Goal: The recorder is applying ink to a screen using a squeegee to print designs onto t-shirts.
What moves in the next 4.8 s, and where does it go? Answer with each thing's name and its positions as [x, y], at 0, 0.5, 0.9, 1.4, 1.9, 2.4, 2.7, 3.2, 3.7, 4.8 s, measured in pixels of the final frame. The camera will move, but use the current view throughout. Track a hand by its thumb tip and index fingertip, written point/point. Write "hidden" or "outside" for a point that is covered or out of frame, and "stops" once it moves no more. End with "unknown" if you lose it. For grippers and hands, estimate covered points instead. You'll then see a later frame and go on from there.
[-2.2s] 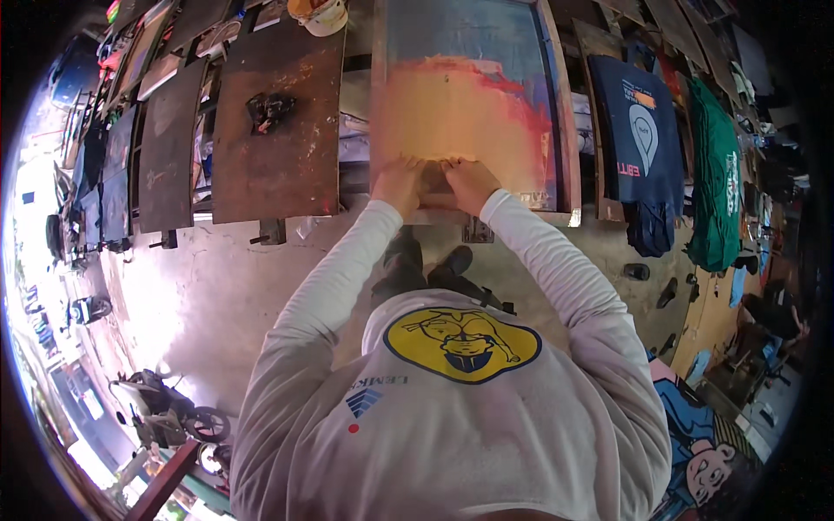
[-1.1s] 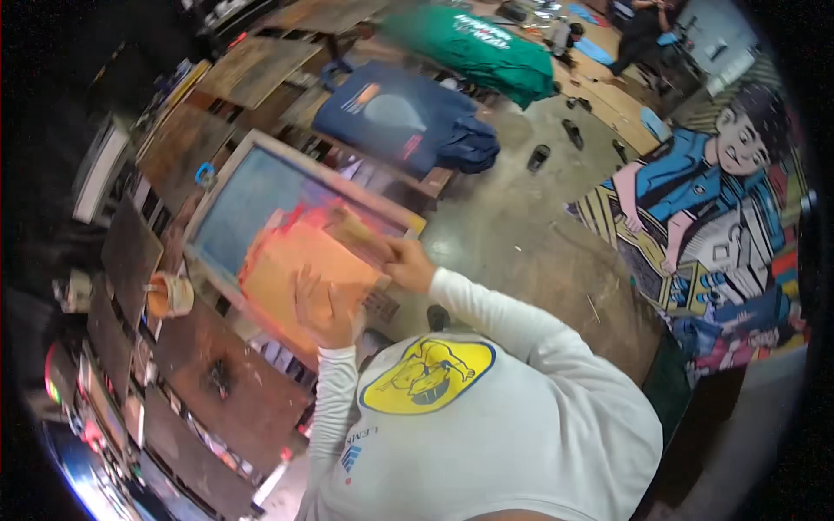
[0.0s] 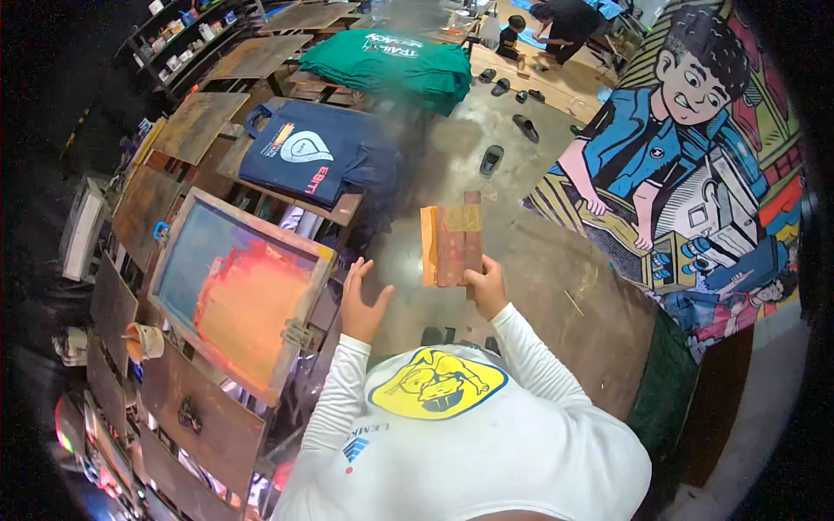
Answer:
wooden squeegee: [452, 244] [455, 245] [438, 245] [371, 268] [300, 284] [273, 275] [256, 294] [257, 309] [256, 291] [255, 313]
left hand: [390, 291]/[370, 264] [385, 296]/[365, 272] [380, 292]/[362, 266] [310, 310]/[297, 285] [243, 298]/[230, 273] [225, 293]/[224, 258] [243, 303]/[254, 279] [246, 306]/[252, 303] [249, 287]/[253, 285] [255, 311]/[260, 306]
right hand: [464, 274]/[458, 262] [466, 275]/[462, 266] [451, 274]/[447, 263] [383, 300]/[380, 287] [313, 312]/[312, 303] [286, 304]/[288, 294] [263, 316]/[270, 307] [264, 325]/[266, 317] [265, 306]/[266, 299] [267, 322]/[267, 313]

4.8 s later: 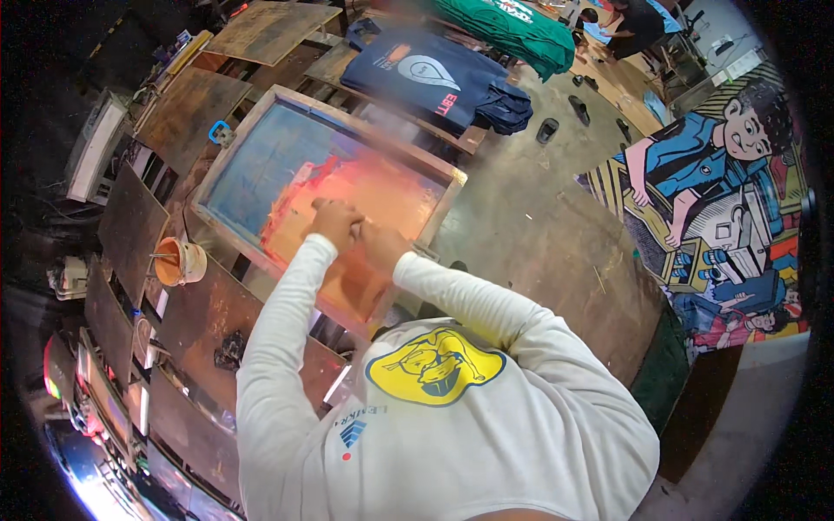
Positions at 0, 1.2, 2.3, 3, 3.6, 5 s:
wooden squeegee: [353, 231] [317, 232] [348, 252] [372, 276] [346, 248] [351, 277]
left hand: [355, 228]/[360, 223] [309, 236]/[306, 232] [344, 266]/[334, 251] [371, 295]/[355, 285] [349, 266]/[329, 251] [368, 287]/[349, 293]
right hand: [369, 243]/[369, 232] [332, 224]/[324, 217] [366, 243]/[354, 241] [389, 267]/[375, 254] [365, 241]/[345, 228] [375, 254]/[365, 248]

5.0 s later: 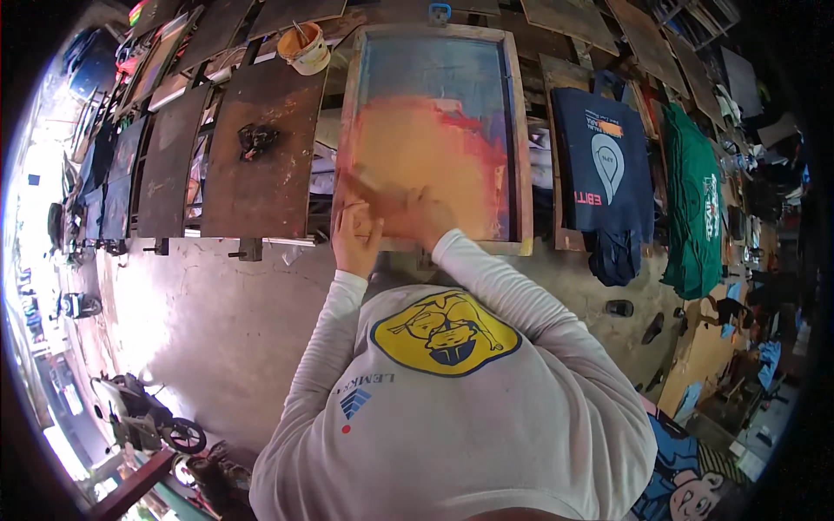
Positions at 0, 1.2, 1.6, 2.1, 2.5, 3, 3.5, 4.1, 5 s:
wooden squeegee: [383, 201] [433, 160] [424, 177] [452, 177] [375, 175] [441, 178] [381, 180] [453, 181] [489, 170]
left hand: [379, 221]/[365, 206] [356, 196]/[352, 185] [394, 172]/[414, 151] [437, 166]/[447, 162] [374, 178]/[387, 169] [434, 165]/[441, 161] [379, 173]/[387, 170] [447, 166]/[453, 161] [481, 167]/[487, 164]
right hand: [416, 212]/[417, 199] [445, 185]/[456, 181] [432, 199]/[440, 195] [446, 198]/[458, 196] [379, 203]/[385, 202] [436, 197]/[445, 196] [384, 205]/[393, 201] [449, 196]/[462, 195] [484, 188]/[495, 192]

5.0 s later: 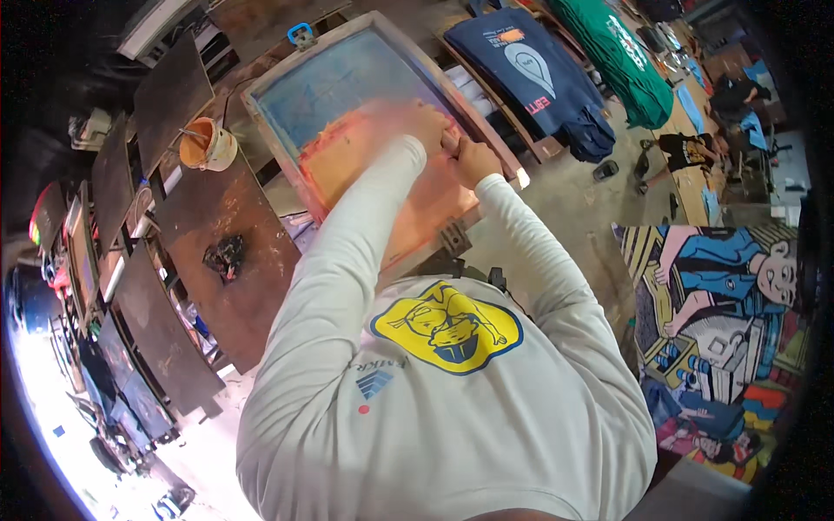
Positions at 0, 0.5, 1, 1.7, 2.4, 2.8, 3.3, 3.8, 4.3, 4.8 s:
wooden squeegee: [446, 138] [367, 209] [369, 196] [367, 194] [372, 186] [370, 174] [388, 195] [360, 164] [365, 161] [391, 207]
left hand: [438, 140]/[441, 135] [360, 205]/[365, 195] [359, 206]/[354, 195] [359, 207]/[349, 199] [351, 194]/[349, 194] [364, 198]/[354, 186] [369, 213]/[364, 207] [343, 173]/[340, 170] [349, 175]/[346, 168] [374, 220]/[367, 210]
right hand: [453, 156]/[463, 153] [378, 227]/[375, 208] [389, 197]/[391, 187] [388, 188]/[379, 178] [392, 183]/[380, 171] [396, 176]/[387, 164] [410, 195]/[403, 185] [383, 155]/[378, 144] [388, 156]/[382, 142] [413, 208]/[406, 189]

